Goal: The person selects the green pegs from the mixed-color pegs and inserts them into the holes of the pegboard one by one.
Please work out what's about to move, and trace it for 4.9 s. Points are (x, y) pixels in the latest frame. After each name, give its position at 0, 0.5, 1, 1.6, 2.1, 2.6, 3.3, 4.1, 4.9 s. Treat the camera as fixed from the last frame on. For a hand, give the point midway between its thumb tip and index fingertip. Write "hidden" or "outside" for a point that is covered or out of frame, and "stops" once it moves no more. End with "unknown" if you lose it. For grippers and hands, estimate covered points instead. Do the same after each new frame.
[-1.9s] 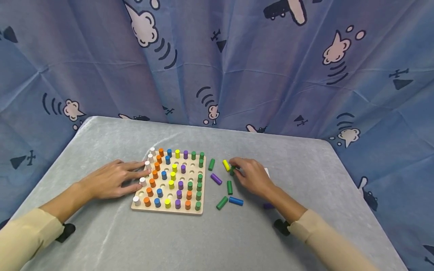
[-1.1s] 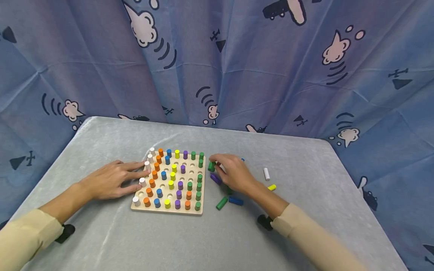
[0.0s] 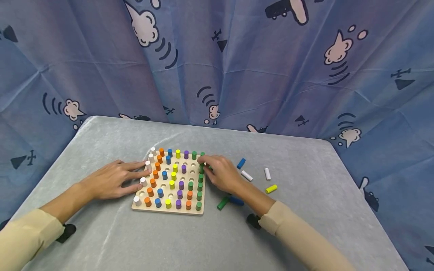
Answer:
right hand: (207, 165) (207, 168) (213, 162) (230, 159) (238, 173) (237, 182) (237, 184) (243, 180) (236, 178)

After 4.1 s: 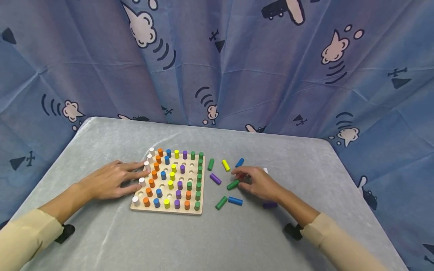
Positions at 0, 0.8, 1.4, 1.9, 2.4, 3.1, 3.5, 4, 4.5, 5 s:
green peg: (233, 184) (230, 182) (215, 163) (202, 153) (194, 159) stops
right hand: (242, 180) (235, 177) (221, 159) (209, 149) (200, 154) (198, 156) (197, 157) (211, 148) (218, 158) (221, 162)

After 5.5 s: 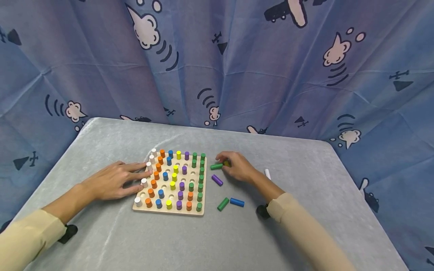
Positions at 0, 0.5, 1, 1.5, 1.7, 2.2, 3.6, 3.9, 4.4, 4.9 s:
green peg: (217, 166) (221, 167) (217, 167) (211, 160) (208, 156) (195, 165) (193, 170) stops
right hand: (226, 163) (229, 163) (223, 161) (217, 154) (215, 151) (202, 159) (197, 164) (198, 166) (212, 168) (226, 189)

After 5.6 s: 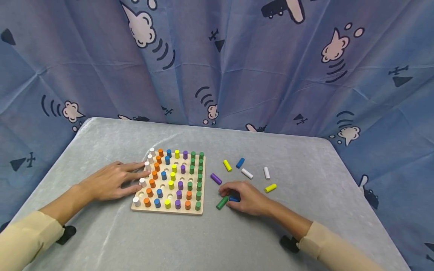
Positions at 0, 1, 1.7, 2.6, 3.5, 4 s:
green peg: (222, 202) (222, 197) (215, 184) (192, 172) (191, 177) (190, 178)
right hand: (229, 198) (227, 193) (219, 180) (198, 166) (194, 172) (195, 174)

